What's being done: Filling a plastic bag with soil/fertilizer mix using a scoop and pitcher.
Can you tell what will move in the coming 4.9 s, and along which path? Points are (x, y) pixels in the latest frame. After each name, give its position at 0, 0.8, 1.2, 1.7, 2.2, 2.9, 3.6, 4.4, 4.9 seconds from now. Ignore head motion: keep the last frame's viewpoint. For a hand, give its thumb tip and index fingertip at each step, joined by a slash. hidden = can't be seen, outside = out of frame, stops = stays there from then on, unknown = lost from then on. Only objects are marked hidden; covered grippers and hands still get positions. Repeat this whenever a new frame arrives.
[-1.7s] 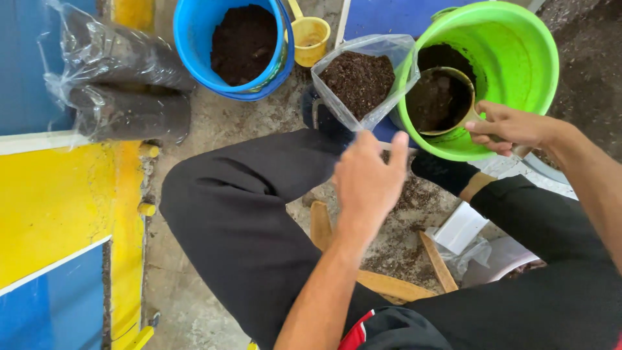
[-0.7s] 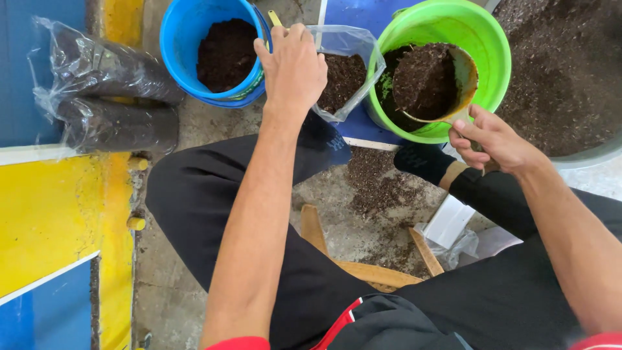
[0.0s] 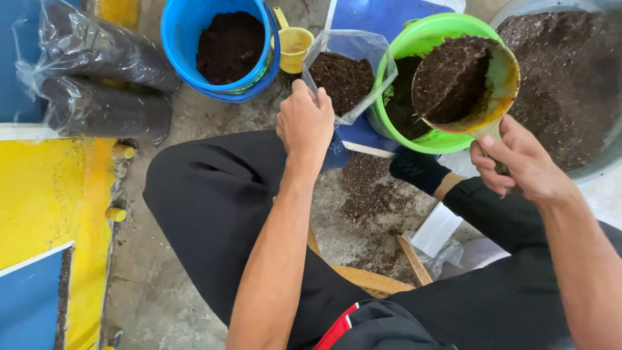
yellow-stained pitcher with handle: (466, 85) (436, 36) (430, 33) (436, 28) (419, 32) (403, 50) (392, 57) (462, 47) (494, 98)
open clear plastic bag of soil: (346, 78) (342, 82) (340, 84) (339, 78) (345, 84) (347, 94) (346, 100) (345, 83) (342, 95)
left hand: (327, 90)/(310, 102) (323, 83)/(318, 95) (324, 83)/(320, 95) (325, 84)/(321, 95) (326, 84)/(323, 94) (324, 85)/(322, 96) (323, 84)/(321, 94) (325, 83)/(313, 103) (322, 92)/(303, 113)
right hand: (484, 136)/(474, 131) (455, 108)/(456, 83) (439, 106)/(454, 82) (435, 107)/(458, 77) (423, 112)/(445, 87) (415, 114)/(436, 98) (418, 119)/(429, 106) (464, 119)/(465, 88) (502, 155)/(511, 140)

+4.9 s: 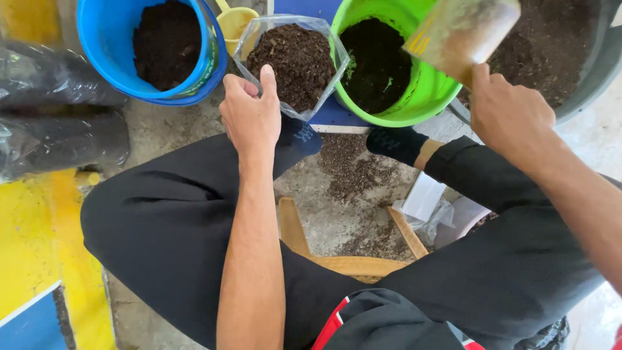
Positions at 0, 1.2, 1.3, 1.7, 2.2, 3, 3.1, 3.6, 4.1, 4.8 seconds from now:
yellow-stained pitcher with handle: (463, 35) (568, 20) (490, 34) (424, 68) (562, 46) (484, 51) stops
open clear plastic bag of soil: (291, 65) (311, 58) (310, 58) (311, 59) (306, 55) (304, 35) (301, 30) (292, 31) (283, 56) (386, 103)
green plastic bucket: (394, 60) (394, 60) (394, 60) (394, 60) (394, 60) outside outside outside stops
left hand: (267, 67)/(253, 94) (256, 78)/(252, 95) (254, 75)/(252, 93) (254, 75)/(251, 92) (261, 65)/(258, 82) (246, 62)/(251, 74) (244, 59)/(248, 71) (242, 54)/(247, 66) (240, 51)/(243, 59) (316, 67)/(311, 77)
right hand: (478, 99)/(486, 80) (520, 81)/(540, 72) (490, 103)/(496, 88) (456, 129)/(455, 107) (533, 97)/(557, 80) (431, 39)/(444, 31) (433, 18)/(445, 11) (416, 26)/(437, 25) (342, 27)/(350, 24) (420, 74)/(417, 83)

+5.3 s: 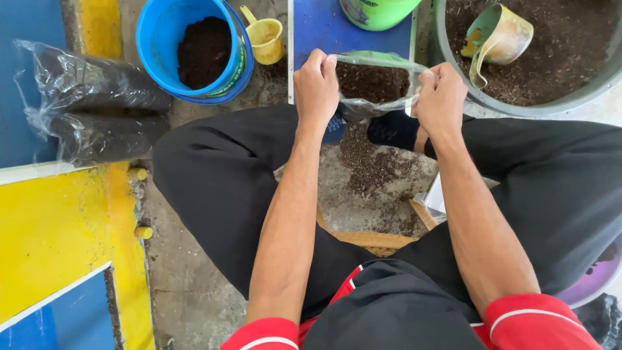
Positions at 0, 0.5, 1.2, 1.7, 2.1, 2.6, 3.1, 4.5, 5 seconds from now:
open clear plastic bag of soil: (374, 85) (382, 68) (412, 55) (395, 56) (395, 58) (448, 69) stops
green plastic bucket: (379, 12) (379, 12) (379, 12) (379, 12) (379, 12) (379, 12) outside outside (391, 4)
left hand: (332, 54)/(326, 67) (344, 33)/(333, 30) (358, 66)/(355, 59) (349, 72)/(353, 55) (344, 69)/(343, 72) outside (357, 31)/(354, 14) (333, 35)/(327, 23) (326, 32)/(316, 4)
right hand: (424, 72)/(423, 82) (422, 18)/(425, 23) (434, 23)/(435, 15) (393, 97)/(388, 36) (392, 100)/(393, 51) outside (455, 30)/(478, 24) (432, 31)/(428, 48) (420, 51)/(425, 31)

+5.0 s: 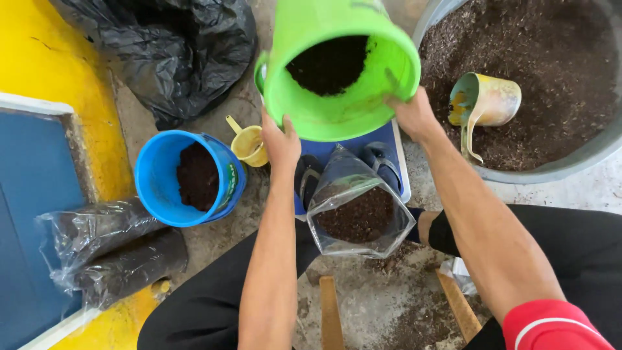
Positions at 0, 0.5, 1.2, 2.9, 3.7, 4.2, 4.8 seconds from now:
green plastic bucket: (340, 68) (345, 68) (352, 66) (408, 19) (417, 13) (350, 64) (371, 88)
small purple scoop: (287, 284) (287, 284) (287, 284) (287, 284) (287, 284) (216, 298) (371, 46)
left hand: (286, 116)/(268, 96) (282, 106)/(274, 92) (297, 65)/(286, 38) outside/(31, 317) (292, 264)/(276, 268) (280, 289)/(278, 290) (361, 73)/(358, 68)
right hand: (385, 97)/(384, 75) (375, 110)/(375, 92) (398, 33)/(394, 22) (459, 66)/(463, 47) (468, 64)/(474, 53) (418, 53)/(413, 33) (432, 49)/(431, 38)

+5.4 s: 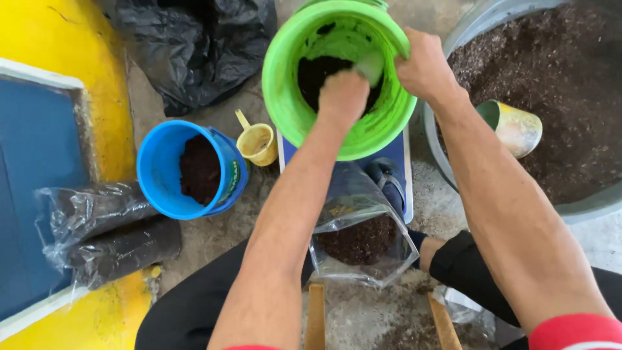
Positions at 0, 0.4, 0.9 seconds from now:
small purple scoop: (368, 68) (295, 69) (304, 87)
left hand: (352, 90)/(350, 94) (310, 95)/(311, 98) (318, 95)/(319, 101)
right hand: (396, 56)/(390, 43) (393, 64)/(388, 49) (410, 64)/(409, 45)

